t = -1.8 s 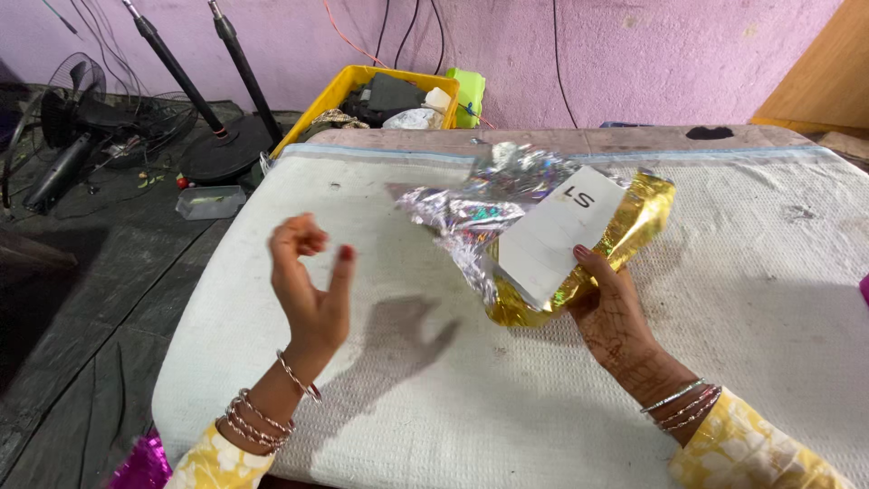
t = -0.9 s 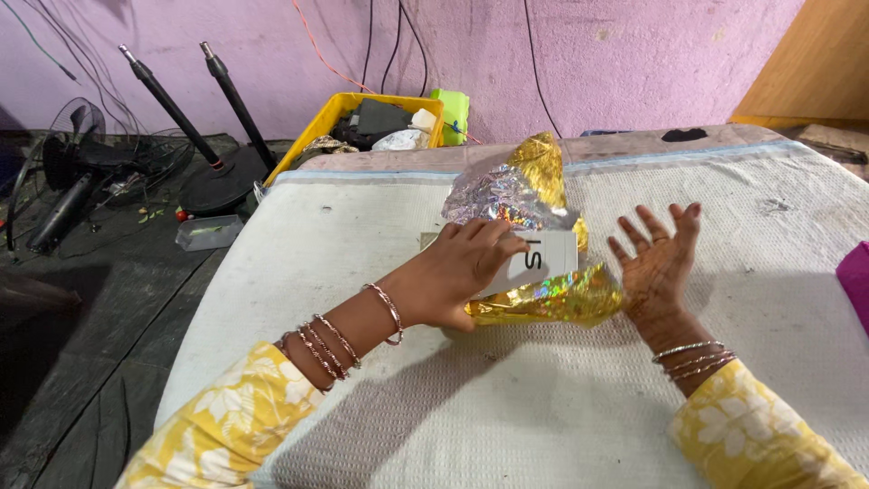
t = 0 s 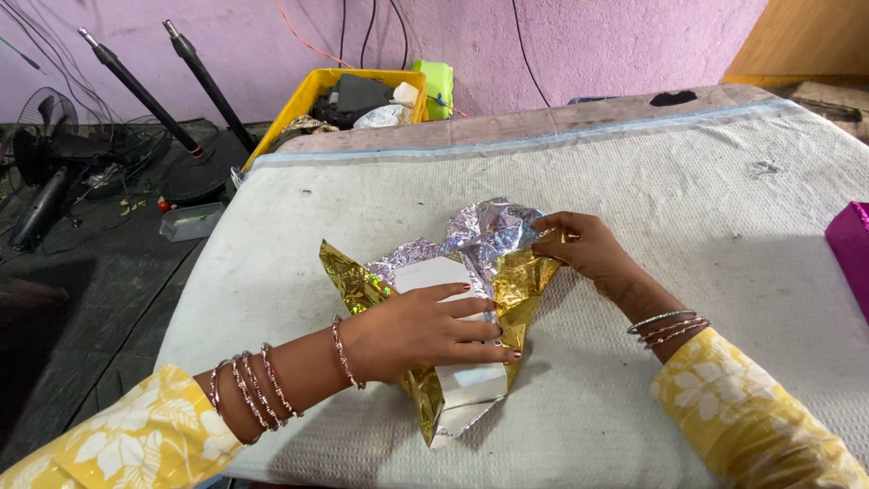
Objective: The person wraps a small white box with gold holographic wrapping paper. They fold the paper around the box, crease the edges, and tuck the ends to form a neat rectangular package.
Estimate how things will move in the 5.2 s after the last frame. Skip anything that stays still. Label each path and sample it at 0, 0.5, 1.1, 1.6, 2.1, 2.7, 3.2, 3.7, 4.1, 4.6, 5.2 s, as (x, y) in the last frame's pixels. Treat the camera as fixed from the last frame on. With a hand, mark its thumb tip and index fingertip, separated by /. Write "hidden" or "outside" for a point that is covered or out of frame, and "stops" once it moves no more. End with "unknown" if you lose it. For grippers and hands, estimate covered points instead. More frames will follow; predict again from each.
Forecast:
small white box marked S1: (449, 326) (465, 257) (456, 246) (460, 244) (464, 245) (466, 242) (457, 241) (466, 251) (485, 289) (472, 294) (464, 264)
gold holographic wrapping paper: (468, 292) (522, 262) (512, 250) (514, 265) (514, 267) (514, 267) (521, 272) (525, 291) (525, 342) (519, 332) (508, 330)
left hand: (418, 362)/(516, 357) (449, 264)/(483, 281) (470, 282)/(444, 214) (457, 253)/(428, 213) (489, 292)/(450, 225) (475, 288)/(442, 224) (449, 294)/(415, 218) (430, 303)/(429, 216) (428, 324)/(454, 253) (576, 423)/(591, 370) (541, 473)/(592, 425)
right hand: (535, 249)/(532, 229) (632, 270)/(617, 245) (559, 300)/(555, 247) (571, 360)/(543, 356) (551, 295)/(557, 262) (552, 300)/(552, 257) (611, 385)/(594, 361) (573, 480)/(586, 455) (541, 338)/(513, 258) (534, 321)/(495, 259) (513, 288)/(488, 229)

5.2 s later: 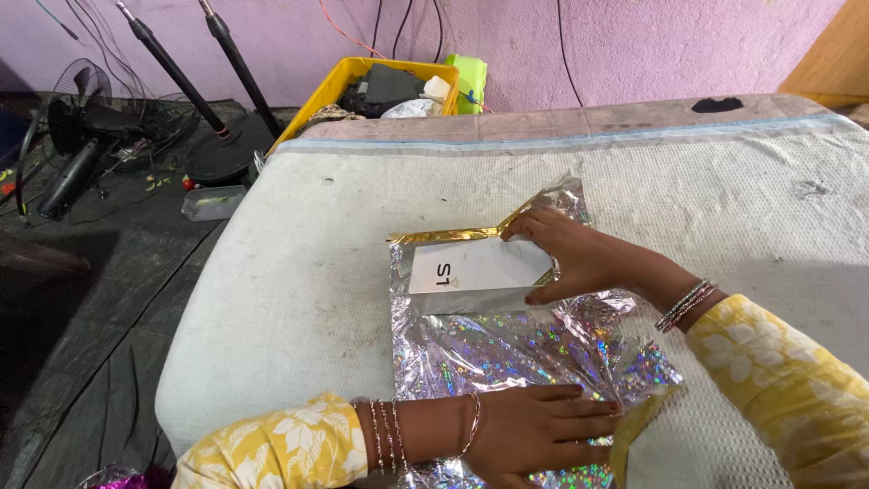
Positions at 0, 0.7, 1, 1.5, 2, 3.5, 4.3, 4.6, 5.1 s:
small white box marked S1: (482, 273) (498, 265) (505, 263) (505, 260) (505, 263) (503, 259) (497, 258) (499, 258) (506, 253)
left hand: outside/(606, 455) (583, 463)/(608, 410) outside/(627, 473) outside/(656, 483) outside/(649, 488) outside/(658, 483) outside (590, 391)/(596, 375) (476, 283)/(464, 197)
right hand: (532, 303)/(510, 238) (546, 293)/(532, 229) (556, 293)/(542, 224) (549, 295)/(553, 214) (506, 285)/(479, 188) (501, 296)/(502, 214) (488, 297)/(496, 209) (525, 284)/(525, 202) (549, 277)/(547, 198)

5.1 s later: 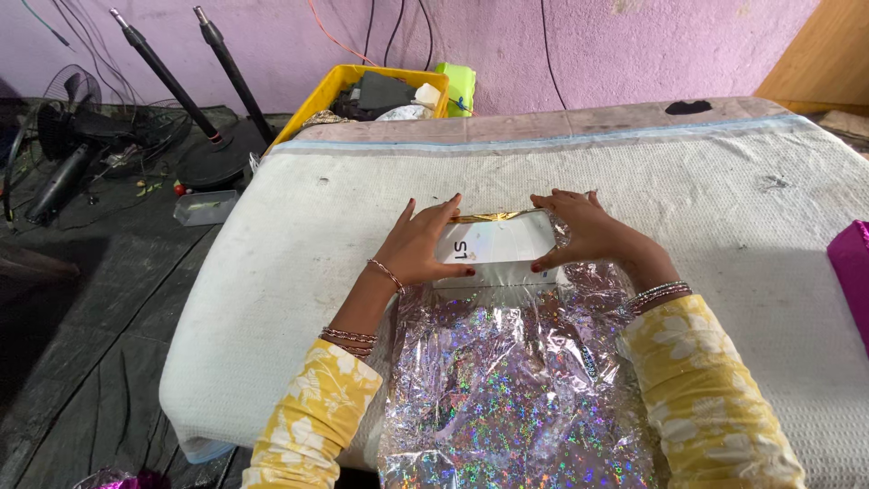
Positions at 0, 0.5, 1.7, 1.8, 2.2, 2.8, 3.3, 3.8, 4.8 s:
small white box marked S1: (497, 249) (497, 248) (496, 266) (496, 272) (501, 286) stops
left hand: (468, 278)/(455, 196) (472, 276)/(458, 200) (472, 303)/(471, 227) (471, 305)/(470, 234) (475, 307)/(478, 258) (396, 309)/(379, 311) (401, 313)/(391, 313) (404, 305)/(388, 296) (390, 260)/(379, 242)
right hand: (538, 271)/(535, 196) (523, 272)/(519, 203) (522, 284)/(526, 225) (532, 282)/(530, 237) (534, 287)/(529, 255) (617, 284)/(636, 268) (613, 290)/(623, 279) (619, 271)/(631, 239) (636, 249)/(644, 220)

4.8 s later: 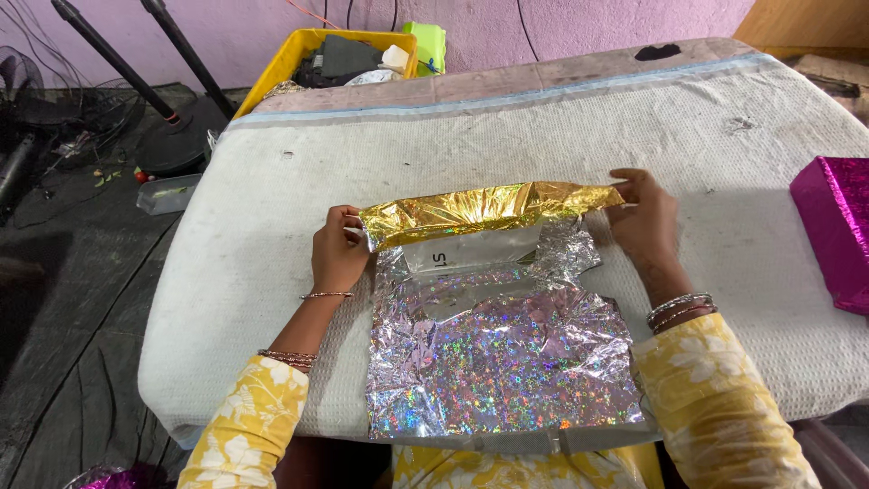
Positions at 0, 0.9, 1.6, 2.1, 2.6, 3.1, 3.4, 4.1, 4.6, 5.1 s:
gold holographic wrapping paper: (497, 307) (496, 309) (497, 314) (497, 310) (501, 310) (500, 320) (500, 321) (497, 293) (492, 274) (479, 256)
left hand: (367, 235)/(354, 217) (537, 456)/(589, 402) (535, 471)/(588, 429) (542, 468)/(594, 424) (537, 469)/(594, 427) (542, 477)/(599, 424) (543, 479)/(595, 422) (545, 453)/(579, 382) (548, 462)/(582, 391) (457, 316)/(475, 299)
right hand: (609, 206)/(616, 177) (485, 245)/(457, 191) (487, 243)/(476, 214) (498, 276)/(476, 240) (502, 311)/(477, 287) (511, 343)/(476, 319) (497, 329)/(454, 275) (502, 298)/(453, 240) (484, 274)/(448, 220) (479, 254)/(445, 217)

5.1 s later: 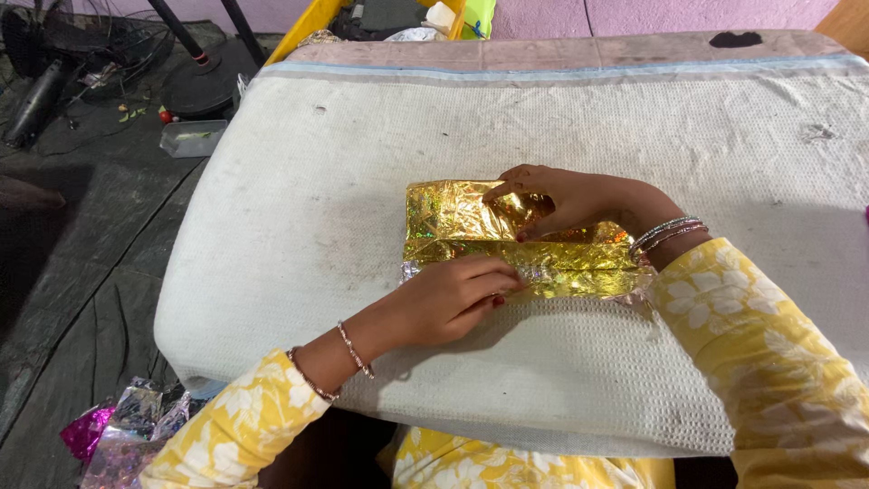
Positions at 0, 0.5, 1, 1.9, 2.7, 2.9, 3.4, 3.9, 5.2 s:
gold holographic wrapping paper: (523, 244) (531, 261) (535, 262) (539, 277) (546, 272) (547, 266) stops
left hand: (495, 306)/(515, 290) (555, 417)/(599, 358) (553, 462)/(604, 371) (536, 477)/(589, 402) (462, 366)/(480, 318) (461, 359)/(474, 315) (447, 303)/(455, 289) (394, 253)/(392, 236) (500, 300)/(472, 235)
right hand: (522, 242)/(488, 197) (522, 247)/(490, 202) (527, 263)/(499, 199) (530, 313)/(503, 254) (608, 337)/(598, 319) (611, 324)/(606, 311) (609, 315)/(606, 302) (609, 312)/(607, 296) (641, 303)/(639, 276)

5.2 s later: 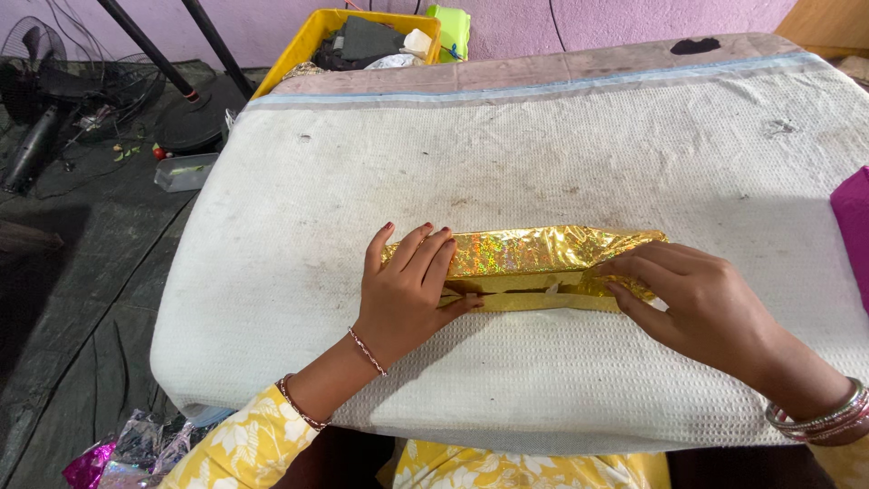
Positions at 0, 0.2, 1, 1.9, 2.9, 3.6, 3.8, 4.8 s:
gold holographic wrapping paper: (525, 268) (524, 266) (514, 268) (514, 268) (505, 267) (479, 241) (489, 245) (490, 243)
left hand: (481, 305)/(448, 244) (475, 293)/(448, 247) (469, 291)/(452, 252) (468, 289)/(451, 250) (425, 279)/(412, 191) (454, 216)/(464, 229) (455, 225)/(466, 241) (470, 325)/(475, 308)
right hand: (612, 296)/(609, 271) (613, 296)/(611, 271) (551, 294)/(554, 225) (550, 283)/(555, 228) (560, 292)/(537, 216) (557, 218)/(560, 156) (565, 266)/(551, 227) (540, 330)/(538, 278)

